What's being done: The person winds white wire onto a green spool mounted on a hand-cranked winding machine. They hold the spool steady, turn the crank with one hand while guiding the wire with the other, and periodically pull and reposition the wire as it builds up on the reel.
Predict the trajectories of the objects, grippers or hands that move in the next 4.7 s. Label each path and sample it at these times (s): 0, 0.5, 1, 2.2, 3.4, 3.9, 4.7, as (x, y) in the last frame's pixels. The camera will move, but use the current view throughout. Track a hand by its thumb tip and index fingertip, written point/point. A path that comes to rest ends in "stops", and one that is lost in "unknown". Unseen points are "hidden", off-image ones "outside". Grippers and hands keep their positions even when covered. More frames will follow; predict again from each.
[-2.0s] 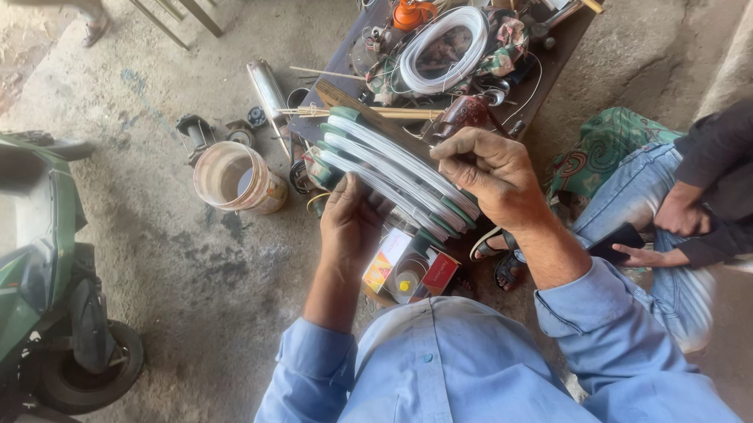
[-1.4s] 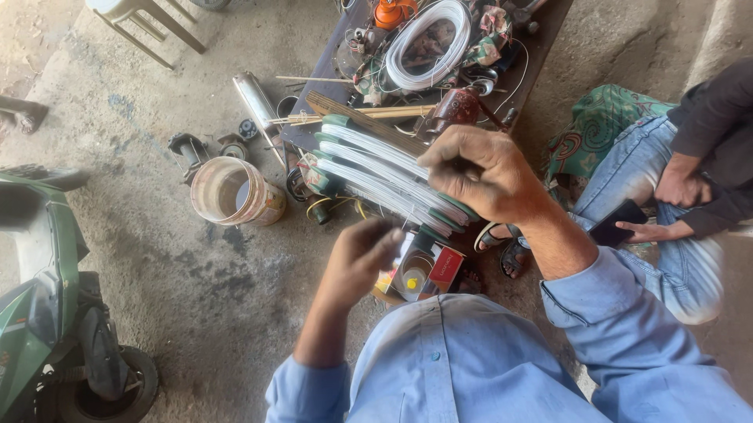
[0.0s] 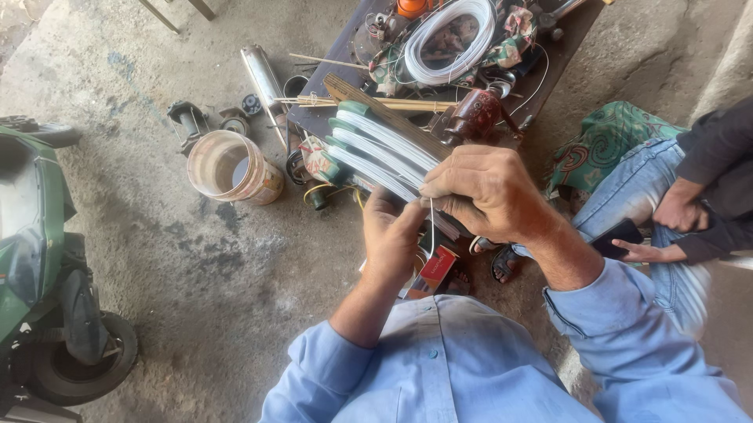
green stepped spool: (347, 141) (351, 141) (362, 156) (378, 213) (398, 206) (411, 204) (413, 194)
coil of white wire: (386, 159) (389, 162) (390, 156) (397, 210) (406, 200) (414, 200) (414, 191)
wooden board with holes: (379, 112) (378, 110) (539, 197) (380, 158) (407, 156) (472, 183) (464, 151)
dark-handled pliers: hidden hidden hidden hidden (515, 167) (549, 178) (524, 176)
left hand: (422, 199)/(413, 184) (426, 219)/(423, 207) (423, 203)/(421, 197) (400, 283)/(395, 273) (442, 226)/(406, 194) (460, 228)/(430, 200) (455, 211)/(410, 194)
right hand: (428, 201)/(429, 189) (420, 198)/(412, 186) (400, 177)/(404, 178) (530, 94)/(539, 94) (576, 196)/(499, 169) (588, 219)/(506, 196) (538, 205)/(487, 174)

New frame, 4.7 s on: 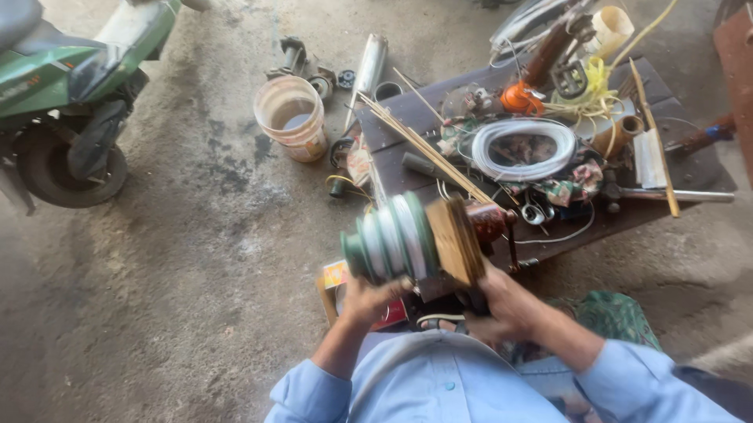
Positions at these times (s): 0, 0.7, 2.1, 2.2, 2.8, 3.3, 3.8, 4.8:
green stepped spool: (388, 242) (358, 240) (370, 241) stops
coil of white wire: (392, 241) (363, 241) (380, 240) stops
wooden board with holes: (454, 241) (393, 211) (410, 207) (410, 208) (417, 206) (414, 207) stops
dark-handled pliers: (468, 296) (440, 270) hidden hidden hidden hidden hidden hidden
right hand: (464, 327)/(441, 272) (470, 327)/(460, 312) (466, 224)/(459, 206) (468, 219)/(460, 201) (462, 224)/(459, 206) (460, 223)/(457, 203) (461, 223)/(453, 206) (451, 221)/(451, 208)

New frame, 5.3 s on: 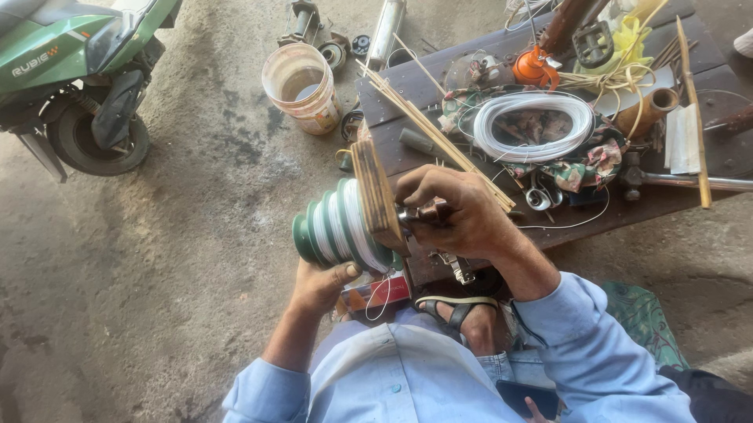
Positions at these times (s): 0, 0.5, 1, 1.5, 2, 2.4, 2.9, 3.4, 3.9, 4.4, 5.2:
green stepped spool: (335, 229) (338, 226) (337, 224) (330, 229) (336, 213) (336, 214) (337, 215) (335, 219) (315, 224) (323, 231) (315, 219)
coil of white wire: (345, 229) (349, 225) (348, 225) (338, 231) (347, 226) (346, 226) (349, 225) (346, 230) (327, 248) (345, 255) (325, 232)
wooden board with holes: (378, 196) (383, 192) (379, 189) (372, 194) (378, 186) (380, 186) (383, 190) (379, 194) (383, 189) (408, 188) (415, 173)
small metal nut: (405, 215) (411, 213) (413, 209) (585, 193) (548, 211) (519, 225) (484, 242) (484, 242) hidden hidden hidden
left hand: (359, 268)/(358, 226) (360, 264)/(355, 223) (356, 264)/(357, 218) (351, 264)/(356, 224) (343, 240)/(348, 209) (347, 245)/(354, 216) (343, 246)/(348, 211) (336, 250)/(330, 209) (307, 252)/(329, 223) (316, 234)/(337, 232) (316, 240)/(333, 218)
right hand: (412, 223)/(419, 206) (409, 222)/(415, 206) (405, 222)/(419, 202) (575, 195)/(596, 196) (458, 237)/(464, 229) (575, 201)/(570, 192) (402, 197)/(363, 144) (393, 194)/(362, 150) (398, 192)/(367, 151) (407, 182)/(383, 158) (406, 187)/(394, 151)

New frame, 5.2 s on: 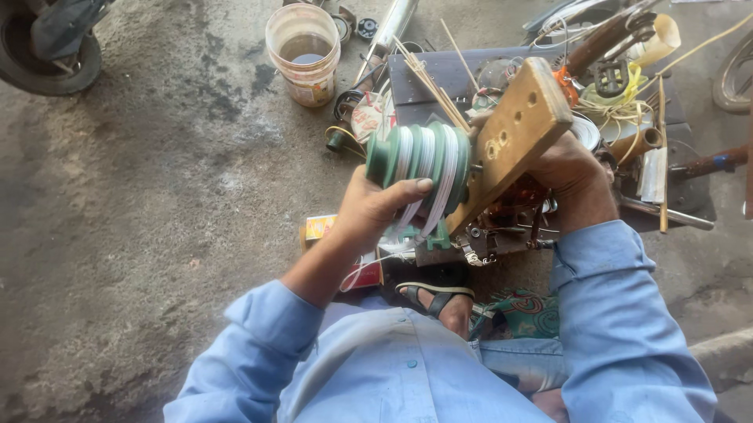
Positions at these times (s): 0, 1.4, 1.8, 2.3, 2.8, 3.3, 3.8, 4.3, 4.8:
green stepped spool: (418, 163) (414, 176) (416, 173) (423, 172) (423, 171) (385, 177) (404, 174) (416, 170) (420, 172)
coil of white wire: (426, 179) (422, 189) (424, 183) (431, 178) (429, 176) (393, 190) (414, 183) (424, 178) (427, 179)
wooden board with holes: (508, 141) (475, 142) (477, 151) (485, 157) (495, 153) (445, 139) (463, 145) (474, 150) (481, 150)
small metal nut: hidden hidden hidden hidden hidden hidden (531, 214) (522, 159) (500, 164)
left hand: (424, 183)/(429, 167) (433, 200)/(427, 171) (431, 206)/(423, 171) (433, 208)/(425, 170) (434, 208)/(427, 168) (406, 212)/(396, 176) (424, 207)/(410, 170) (430, 205)/(422, 168) (435, 206)/(424, 172)
right hand: (504, 151)/(483, 119) (473, 235)/(476, 229) (610, 194)/(624, 192) (501, 174)/(496, 165) (502, 175)/(501, 155) (515, 218)/(515, 218) (536, 209)/(540, 204) (519, 169)/(536, 162) (503, 172)/(511, 154)

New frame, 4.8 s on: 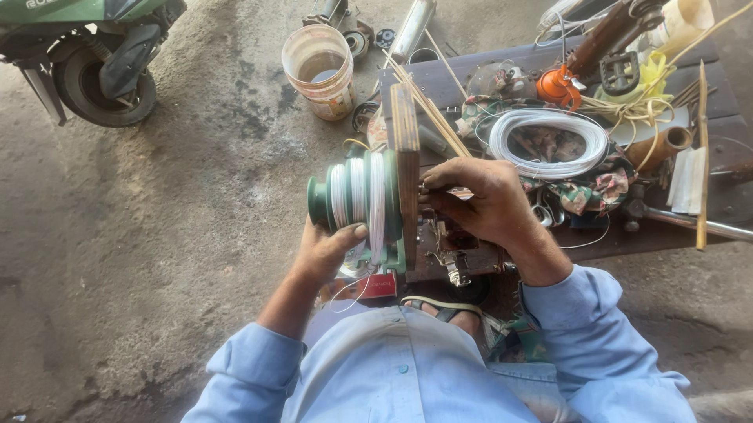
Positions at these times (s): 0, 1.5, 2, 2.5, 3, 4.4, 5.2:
coil of white wire: (361, 203) (364, 204) (367, 206) (370, 207) (369, 220) (289, 247) (294, 269)
left hand: (363, 231)/(364, 195) (368, 229)/(369, 196) (370, 232)/(371, 198) (374, 224)/(378, 201) (327, 252)/(352, 207) (289, 222)/(301, 201) (256, 223)/(262, 215)
right hand: (428, 197)/(430, 178) (429, 209)/(413, 185) (423, 187)/(421, 198) (420, 182)/(420, 185) (457, 207)/(463, 208) (283, 279)/(300, 274) (296, 299)/(303, 278)

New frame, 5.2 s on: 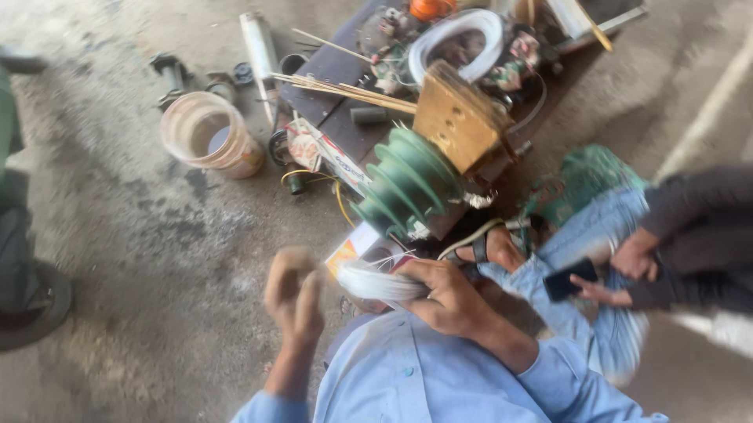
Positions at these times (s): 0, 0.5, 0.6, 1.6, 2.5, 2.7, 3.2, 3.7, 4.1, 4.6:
green stepped spool: (408, 180) (408, 180) (408, 180) (394, 178) (386, 194) (368, 198) (385, 184) (381, 183) (385, 185) (387, 153)
coil of white wire: (380, 282) (385, 292) (395, 292) (484, 278) (480, 269) (462, 267) (472, 255) stops
wooden board with holes: (460, 121) (460, 121) (460, 121) (441, 106) (430, 125) (405, 138) (420, 112) (414, 112) (422, 115) (407, 84)
dark-handled pliers: hidden hidden hidden (471, 143) (548, 68) (470, 109) (467, 114) (464, 93) (468, 98) (465, 83)
left hand: (316, 273)/(314, 264) (396, 251)/(391, 249) (387, 243)/(383, 236) (419, 210)/(382, 188) (449, 198)/(411, 184) (424, 208)/(394, 196) (450, 172)/(428, 163) (443, 172)/(425, 166) (446, 177)/(418, 165) (451, 135)/(414, 144)
right hand: (403, 302)/(393, 283) (436, 314)/(415, 302) (442, 309)/(420, 298) (470, 155)/(469, 147) (546, 99)/(531, 78) (502, 106)/(488, 89) (507, 110)/(478, 100) (487, 95)/(469, 72) (513, 103)/(482, 98) (502, 98)/(473, 73)

